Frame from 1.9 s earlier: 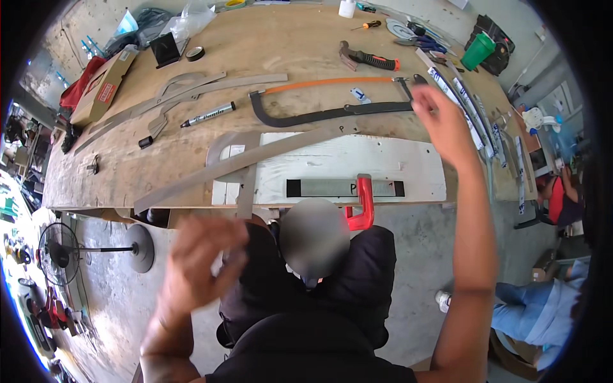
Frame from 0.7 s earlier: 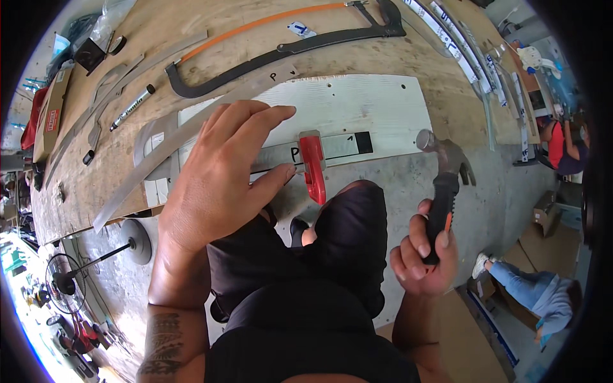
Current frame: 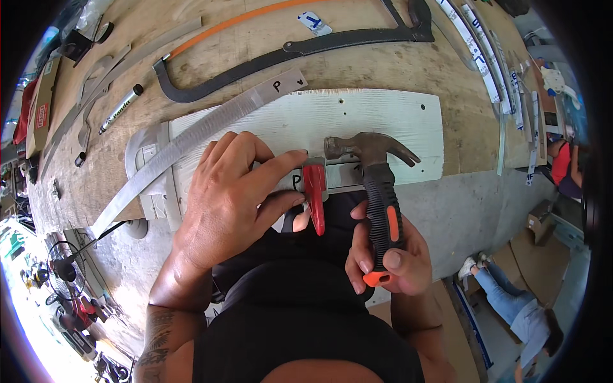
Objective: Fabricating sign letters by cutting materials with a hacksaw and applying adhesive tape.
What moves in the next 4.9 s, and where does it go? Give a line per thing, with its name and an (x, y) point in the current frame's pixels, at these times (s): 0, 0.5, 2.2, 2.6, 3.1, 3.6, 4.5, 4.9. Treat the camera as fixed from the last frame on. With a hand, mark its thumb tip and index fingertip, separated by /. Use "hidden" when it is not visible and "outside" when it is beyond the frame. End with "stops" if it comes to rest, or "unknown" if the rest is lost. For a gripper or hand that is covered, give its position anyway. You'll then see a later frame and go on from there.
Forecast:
claw hammer with black and orange handle: (380, 194) (381, 192) (377, 196) (400, 189) (411, 212) (377, 251) stops
right hand: (396, 252)/(356, 203) (395, 262)/(355, 209) (404, 269)/(351, 207) (411, 268)/(360, 202) (386, 307)/(376, 233) (369, 336)/(356, 275) (354, 331)/(346, 273) (358, 331)/(348, 271)

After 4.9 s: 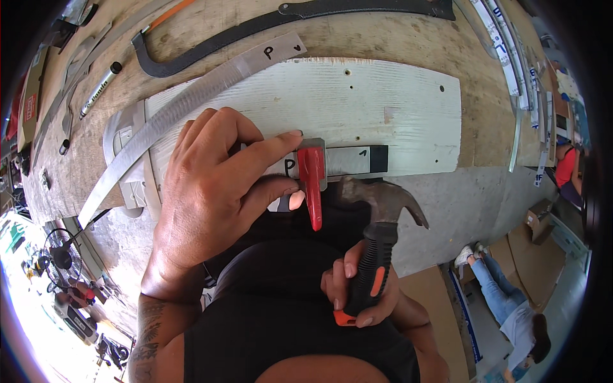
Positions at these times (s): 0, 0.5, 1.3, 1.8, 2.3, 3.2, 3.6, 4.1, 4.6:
claw hammer with black and orange handle: (379, 243) (401, 193) (388, 196) (405, 189) (404, 189) (382, 236) (370, 240) (377, 242) (426, 197)
left hand: (282, 193)/(288, 137) (283, 198)/(290, 141) (283, 198)/(290, 147) (283, 188)/(290, 134) (279, 183)/(289, 132) (278, 175)/(289, 130) (268, 168)/(286, 136) (271, 175)/(289, 137) (269, 175)/(289, 137)
right hand: (353, 330)/(347, 267) (391, 298)/(378, 223) (381, 299)/(356, 228) (422, 286)/(372, 204) (397, 289)/(358, 205) (358, 327)/(347, 261) (363, 327)/(345, 261) (364, 327)/(349, 265) (417, 299)/(390, 221)

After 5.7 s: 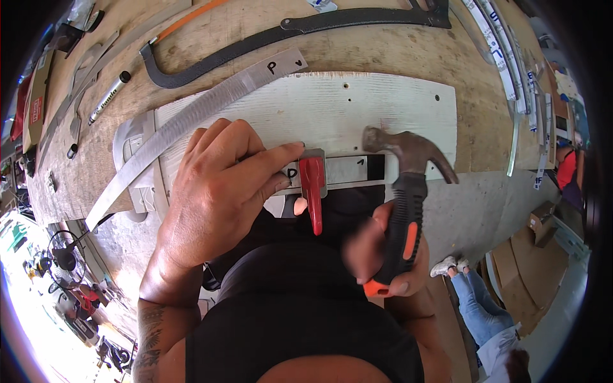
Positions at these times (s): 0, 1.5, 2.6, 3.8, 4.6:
claw hammer with black and orange handle: (408, 201) (477, 113) stops
black hacksaw with orange blade: (296, 26) (296, 26) (481, 177) (370, 197) (367, 205)
left hand: (272, 185)/(290, 150) (275, 156)/(279, 142) (278, 129)/(277, 121) (283, 70)/(277, 49) (284, 76)/(281, 41)
right hand: (384, 293)/(374, 222) (481, 65)/(472, 24) (503, 231)/(519, 227) (355, 328)/(340, 302) (347, 343)/(337, 307)

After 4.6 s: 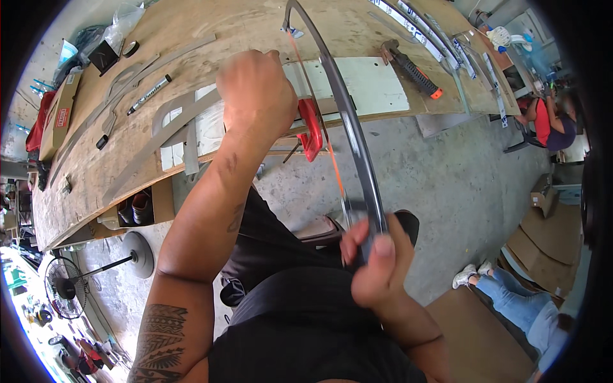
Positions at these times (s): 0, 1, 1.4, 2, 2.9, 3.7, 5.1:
black hacksaw with orange blade: (349, 120) (352, 108) (354, 111) (354, 114) (346, 114) (454, 29) (355, 121)
left hand: (278, 73)/(274, 54) (277, 74)/(276, 63) (277, 79)/(275, 69) (273, 81)/(272, 69) (271, 81)/(269, 64) (263, 83)/(268, 66) (265, 72)/(261, 54)
right hand: (382, 234)/(360, 234) (390, 228)/(365, 218) (397, 242)/(369, 215) (394, 254)/(367, 214) (382, 263)/(359, 235) (485, 140)/(474, 133) (390, 240)/(363, 225)

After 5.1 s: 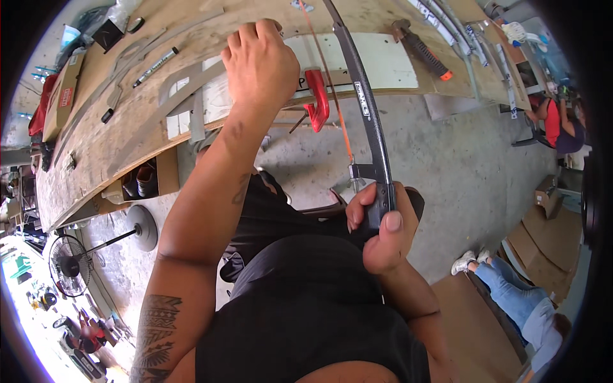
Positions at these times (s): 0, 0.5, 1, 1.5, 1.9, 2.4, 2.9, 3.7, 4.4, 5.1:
black hacksaw with orange blade: (363, 96) (366, 124) (370, 135) (354, 90) (365, 121) (365, 120) (339, 52) (351, 68) (366, 111) (381, 153)
right hand: (392, 215)/(366, 199) (381, 259)/(365, 248) (383, 278)/(370, 264) (372, 152)/(357, 170) (382, 249)/(367, 249) (381, 263)/(371, 257) (364, 117)/(351, 145) (384, 157)/(364, 177) (382, 250)/(368, 247) (381, 290)/(369, 285)

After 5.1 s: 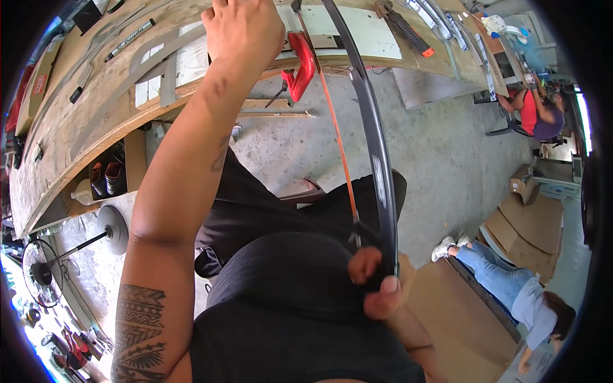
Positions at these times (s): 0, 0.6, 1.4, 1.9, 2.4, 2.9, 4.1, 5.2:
black hacksaw with orange blade: (370, 115) (358, 87) (355, 73) (339, 20) (374, 118) (339, 19) (369, 116) (335, 27)
right hand: (385, 266)/(366, 264) (382, 203)/(362, 215) (381, 184)/(358, 195) (360, 68)/(343, 101) (389, 264)/(370, 261) (363, 66)/(345, 95) (387, 273)/(367, 263) (369, 100)/(349, 133)

